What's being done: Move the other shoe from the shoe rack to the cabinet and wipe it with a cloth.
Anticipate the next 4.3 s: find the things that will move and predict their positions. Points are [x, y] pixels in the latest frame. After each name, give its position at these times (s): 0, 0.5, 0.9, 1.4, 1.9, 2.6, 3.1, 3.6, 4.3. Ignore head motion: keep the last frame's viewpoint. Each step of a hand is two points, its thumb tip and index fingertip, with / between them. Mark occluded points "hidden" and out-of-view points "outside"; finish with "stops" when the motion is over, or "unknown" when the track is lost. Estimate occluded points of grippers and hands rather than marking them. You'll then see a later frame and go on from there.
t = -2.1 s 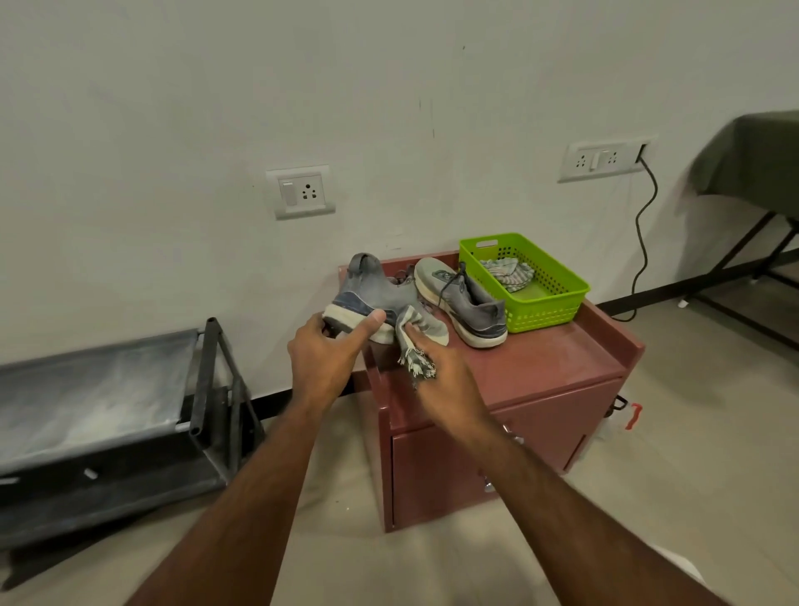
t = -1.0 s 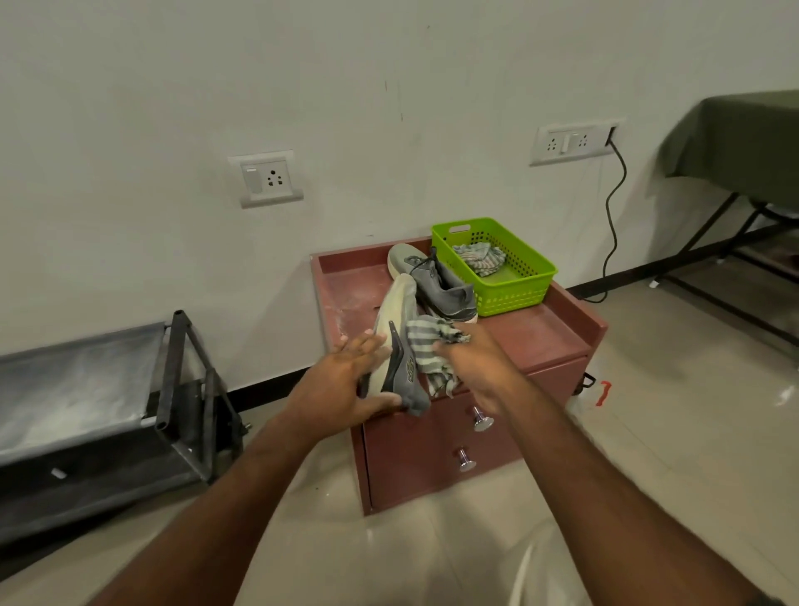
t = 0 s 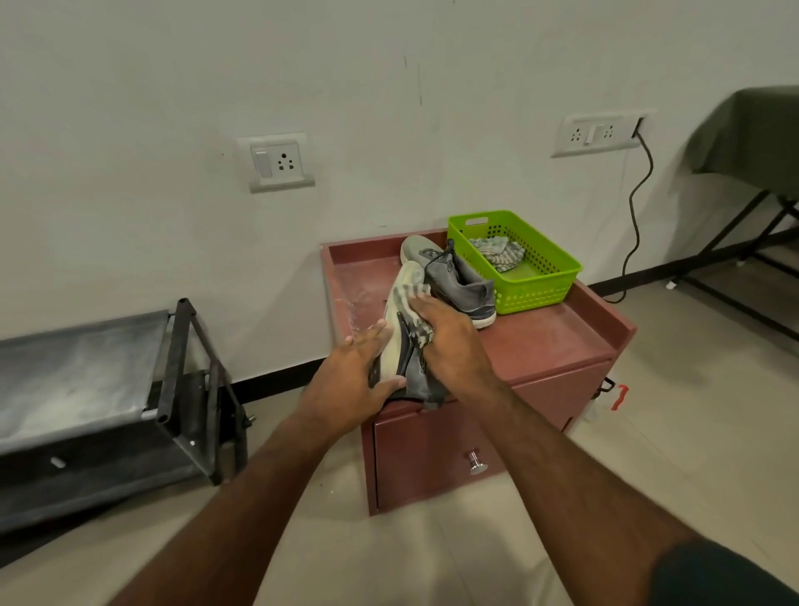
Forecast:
grey sneaker: [402, 337] [402, 334] [397, 334] [405, 336] [411, 334] [412, 387] [427, 388] [421, 370] [417, 385]
green and white striped cloth: [416, 312] [436, 350] [407, 324] [441, 367] [450, 334] [458, 389] [429, 327] [423, 393] [450, 390]
left hand: [404, 378]/[388, 318] [402, 380]/[380, 318] [401, 382]/[385, 320] [402, 379]/[385, 318] [414, 351]/[395, 299] [413, 408]/[390, 370] [439, 406]/[420, 343] [408, 423]/[397, 394] [430, 434]/[399, 345]
right hand: [434, 338]/[412, 299] [438, 364]/[422, 334] [419, 348]/[397, 307] [441, 376]/[422, 355] [443, 329]/[426, 311] [453, 381]/[441, 385] [448, 347]/[429, 297] [446, 421]/[406, 370] [464, 409]/[443, 392]

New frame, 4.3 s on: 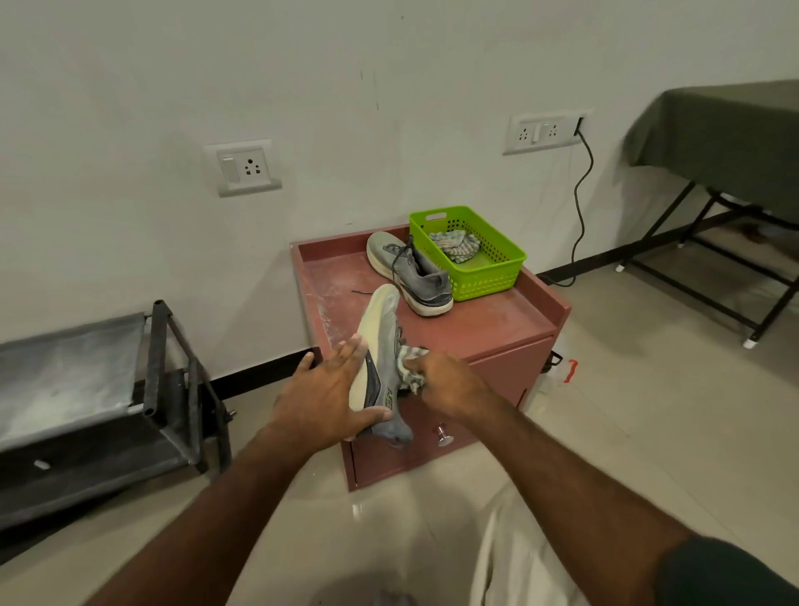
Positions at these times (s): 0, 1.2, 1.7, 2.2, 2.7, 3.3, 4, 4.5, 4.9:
green and white striped cloth: [411, 367] [411, 319] [409, 318] [415, 317] [418, 336] [410, 297] [402, 299] [380, 297] [394, 312]
left hand: [392, 403]/[364, 331] [404, 403]/[369, 322] [403, 405]/[369, 323] [402, 403]/[368, 322] [398, 379]/[370, 320] [400, 368]/[379, 308] [383, 362]/[361, 305] stops
right hand: [422, 383]/[405, 370] [428, 341]/[409, 305] [421, 338]/[404, 302] [427, 338]/[415, 303] [421, 339]/[409, 328] [414, 312]/[405, 300] [420, 323]/[406, 276] [400, 328]/[377, 284] [403, 321]/[400, 317]

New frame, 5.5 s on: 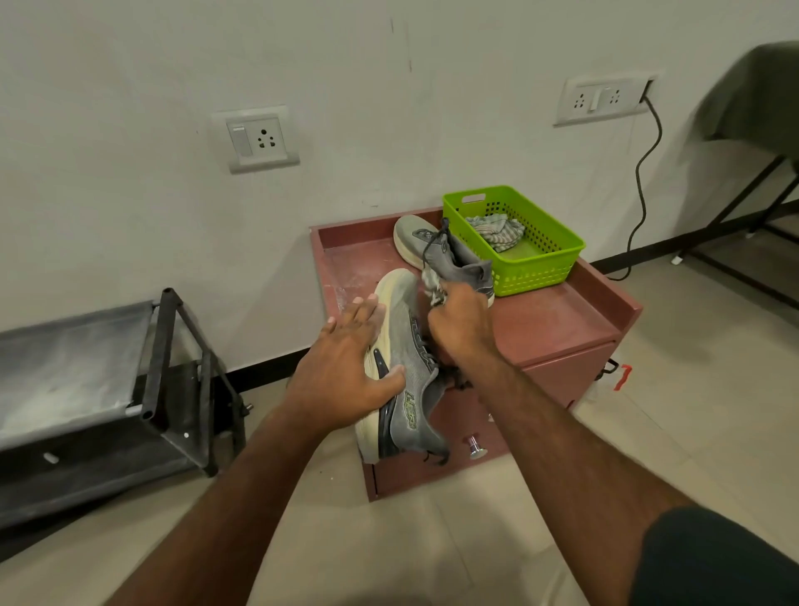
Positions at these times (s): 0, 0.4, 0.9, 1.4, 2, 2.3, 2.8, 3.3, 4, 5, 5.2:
green and white striped cloth: [433, 289] [417, 310] [420, 311] [397, 311] [413, 336] [452, 350] [438, 342] [425, 309] [419, 342] [445, 284] [416, 281]
left hand: [404, 366]/[383, 294] [399, 364]/[377, 298] [399, 363]/[377, 298] [396, 360]/[373, 296] [397, 363]/[376, 298] [397, 363]/[377, 299] [398, 362]/[377, 298] [395, 364]/[376, 300] [392, 361]/[371, 301] [404, 424]/[368, 305] [408, 426]/[375, 303]
right hand: [447, 307]/[440, 291] [433, 328]/[425, 327] [435, 324]/[422, 318] [414, 332]/[388, 316] [434, 353]/[391, 329] [469, 354]/[432, 340] [463, 349]/[420, 334] [434, 319]/[416, 302] [409, 354]/[391, 339] [445, 298]/[436, 271] [419, 299]/[405, 266]

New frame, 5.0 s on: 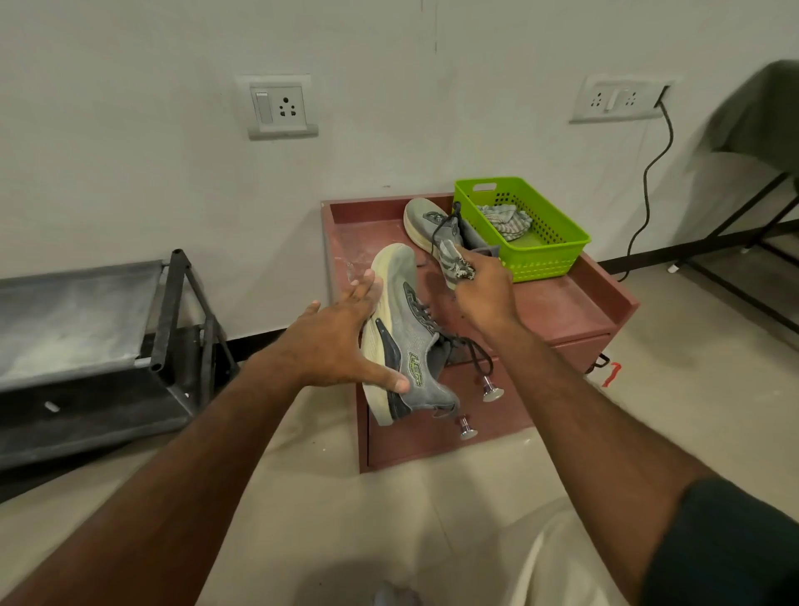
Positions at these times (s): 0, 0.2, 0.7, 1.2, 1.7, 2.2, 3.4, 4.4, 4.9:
grey sneaker: [403, 335] [404, 335] [397, 335] [396, 339] [408, 340] [408, 340] [398, 334] [403, 335] [402, 297]
green and white striped cloth: [454, 264] [426, 259] [444, 338] [409, 314] [433, 323] [417, 311] [411, 290] [444, 286] [470, 324]
left hand: [409, 386]/[380, 276] [413, 390]/[387, 275] [408, 387]/[378, 278] [410, 386]/[375, 278] [425, 393]/[392, 278] [417, 408]/[390, 285] [407, 403]/[379, 284] [408, 400]/[382, 284] [401, 328]/[378, 277]
right hand: [454, 277]/[447, 251] [427, 277]/[417, 244] [440, 350]/[411, 338] [405, 321]/[386, 306] [434, 330]/[405, 299] [415, 332]/[395, 284] [424, 301]/[395, 283] [442, 305]/[423, 279] [479, 314]/[469, 294]

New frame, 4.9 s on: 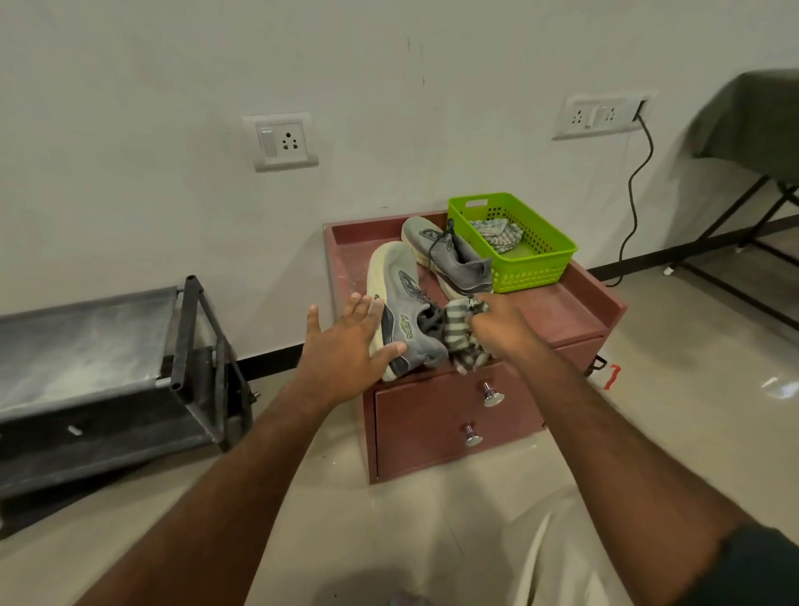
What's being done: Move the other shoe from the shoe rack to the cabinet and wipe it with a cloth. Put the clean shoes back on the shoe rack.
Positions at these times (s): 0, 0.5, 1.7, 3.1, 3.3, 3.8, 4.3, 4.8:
grey sneaker: [402, 310] [401, 296] [416, 285] [231, 240] [118, 287] outside outside outside
grey sneaker: [447, 255] [447, 255] [441, 255] [331, 241] [254, 269] [124, 325] [138, 336] [140, 308]
green and white striped cloth: [466, 332] [476, 315] [485, 329] stops
left hand: [402, 338]/[379, 292] [405, 322]/[378, 286] [434, 328]/[422, 312] [249, 292]/[238, 286] [150, 329]/[138, 316] outside [20, 394]/[5, 383] outside
right hand: [475, 323]/[465, 305] [473, 316]/[480, 292] [460, 283]/[463, 266] [346, 266]/[357, 263] [250, 282]/[264, 283] [75, 347]/[91, 342] [81, 379]/[100, 343] [80, 356]/[89, 346]

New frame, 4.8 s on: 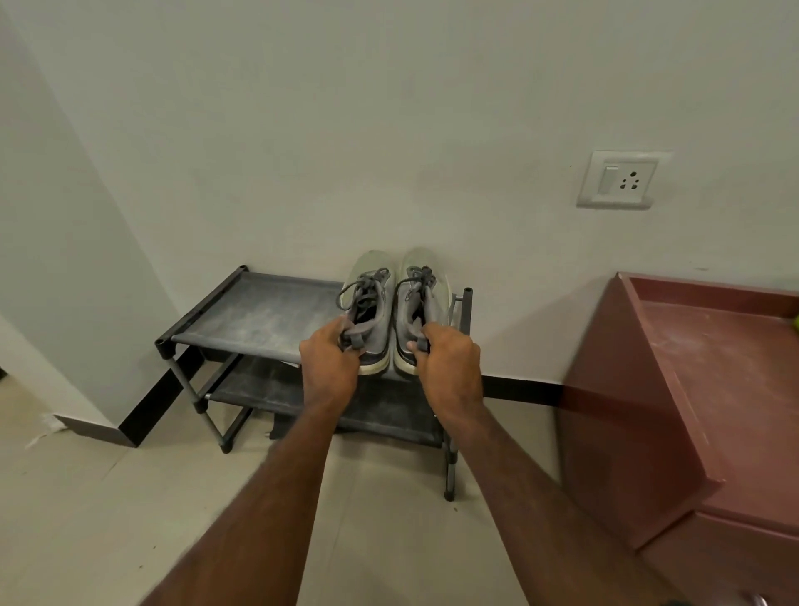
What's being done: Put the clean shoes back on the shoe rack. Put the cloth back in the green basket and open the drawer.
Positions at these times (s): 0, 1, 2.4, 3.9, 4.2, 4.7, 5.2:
grey sneaker: [367, 307] [426, 381] stops
red drawer with metal knob: [743, 550] [743, 550] [743, 550] outside outside outside outside
left hand: [358, 345]/[363, 325] [677, 410]/[677, 414] outside outside/[795, 546] outside/[751, 537] outside/[766, 589] outside/[752, 597]
right hand: [411, 344]/[418, 338] [771, 458]/[761, 450] outside outside outside outside outside

